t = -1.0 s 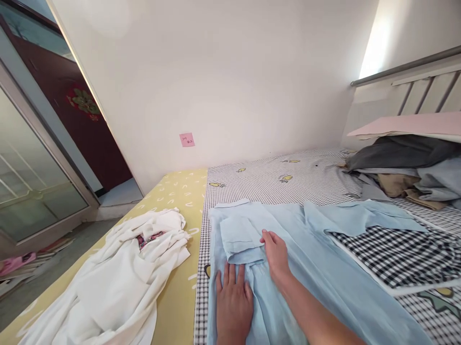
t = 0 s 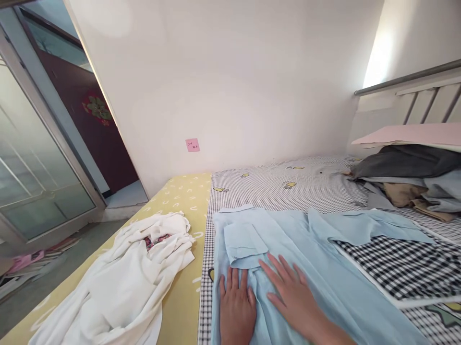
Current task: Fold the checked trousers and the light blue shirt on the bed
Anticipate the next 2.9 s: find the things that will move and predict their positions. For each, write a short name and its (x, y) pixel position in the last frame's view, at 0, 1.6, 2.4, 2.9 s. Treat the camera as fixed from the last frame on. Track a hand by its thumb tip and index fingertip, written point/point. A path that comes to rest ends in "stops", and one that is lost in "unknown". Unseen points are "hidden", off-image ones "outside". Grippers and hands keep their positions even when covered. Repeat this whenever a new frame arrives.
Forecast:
light blue shirt: (299, 273) (300, 322) (294, 291) (294, 291)
left hand: (249, 285)/(246, 268) outside (263, 318)/(259, 291) (266, 317)/(260, 289)
right hand: (270, 288)/(257, 260) (282, 311)/(271, 285) (347, 288)/(318, 280) outside

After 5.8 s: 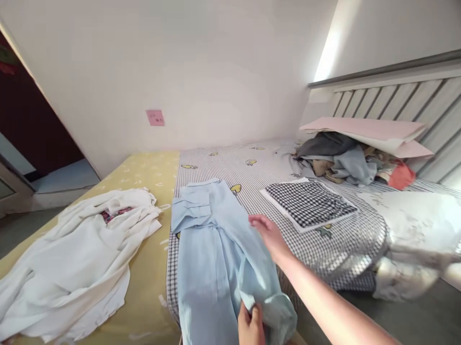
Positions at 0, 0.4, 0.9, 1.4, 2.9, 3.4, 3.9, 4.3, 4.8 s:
light blue shirt: hidden (223, 263) (227, 263) (224, 266) hidden (218, 257) (217, 251) (218, 243) (215, 244)
right hand: (251, 224)/(248, 221) (295, 291)/(284, 281) (303, 328)/(306, 329) (310, 344)/outside (303, 291)/(299, 283) (215, 226)/(212, 213) stops

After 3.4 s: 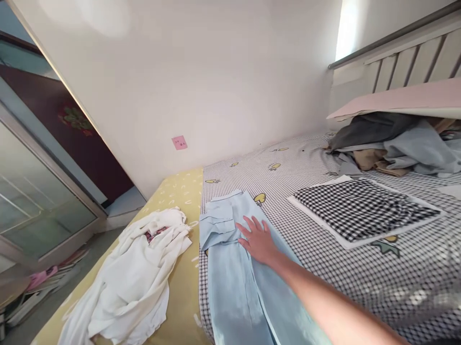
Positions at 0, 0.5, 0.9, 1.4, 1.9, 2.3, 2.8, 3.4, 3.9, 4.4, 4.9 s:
light blue shirt: (249, 273) (247, 267) (248, 259) (244, 260) (245, 259) (245, 261) (247, 257) (244, 252) (246, 255) (246, 256) (256, 282)
right hand: (241, 240)/(237, 226) (240, 243)/(239, 231) (239, 242)/(239, 229) (238, 241)/(239, 228) (238, 241)/(239, 228) (240, 242)/(241, 236) (258, 217)/(261, 210) (247, 204)/(244, 192) (237, 220)/(233, 211) (248, 229)/(243, 219) (355, 320)/(351, 317)

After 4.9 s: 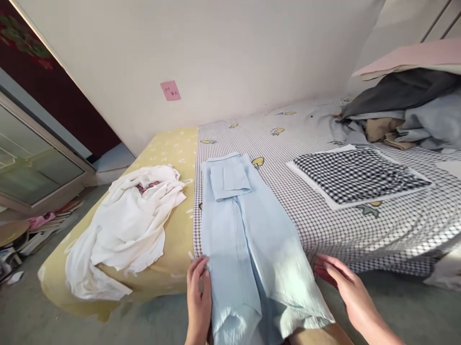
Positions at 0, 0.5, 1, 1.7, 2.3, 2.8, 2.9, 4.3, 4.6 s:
left hand: (205, 270)/(206, 260) (248, 330)/(255, 304) (241, 303)/(250, 291) (235, 301)/(239, 286) (243, 298)/(253, 282) (272, 309)/(283, 295) (291, 340)/(293, 315) (236, 298)/(239, 302) (222, 253)/(227, 246)
right hand: (322, 257)/(317, 255) (286, 297)/(273, 284) (283, 279)/(286, 290) (261, 271)/(270, 272) (274, 267)/(296, 273) (247, 277)/(260, 288) (247, 282)/(242, 280) (287, 274)/(290, 284) (271, 243)/(269, 247)

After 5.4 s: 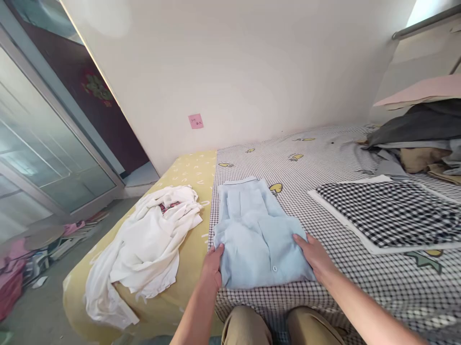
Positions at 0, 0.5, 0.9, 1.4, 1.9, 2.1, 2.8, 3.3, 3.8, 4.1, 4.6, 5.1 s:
left hand: (226, 241)/(224, 241) (231, 240)/(229, 242) (218, 230)/(215, 226) (237, 242)/(235, 232) (238, 241)/(233, 232) (237, 242)/(234, 234) (236, 242)/(232, 233) (234, 243)/(231, 234) (234, 242)/(231, 234) (235, 242)/(231, 234) (229, 229)/(231, 223) (246, 225)/(241, 230)
right hand: (291, 234)/(287, 232) (288, 234)/(288, 232) (288, 234)/(288, 232) (287, 228)/(285, 228) (308, 226)/(305, 214) (268, 237)/(264, 222) (263, 239)/(261, 225) (278, 218)/(270, 212) (278, 220)/(275, 213) (270, 221)/(267, 215) (270, 220)/(266, 223) (263, 223)/(261, 223)

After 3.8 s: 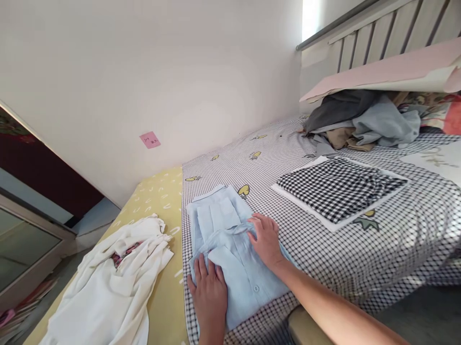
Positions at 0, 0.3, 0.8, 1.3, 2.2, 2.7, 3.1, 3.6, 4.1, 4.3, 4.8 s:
left hand: (215, 270)/(210, 260) (215, 269)/(211, 260) (204, 258)/(206, 249) (222, 246)/(219, 254) (238, 261)/(242, 245) (241, 267)/(232, 236) (229, 261)/(234, 242) (231, 260)/(238, 244) (234, 261)/(240, 243) (228, 259)/(237, 244) (183, 275)/(183, 256)
right hand: (252, 229)/(248, 222) (245, 232)/(241, 226) (245, 232)/(242, 235) (239, 236)/(238, 237) (248, 230)/(244, 232) (242, 239)/(233, 227) (239, 244)/(233, 245) (267, 213)/(260, 209) (245, 260)/(238, 245) stops

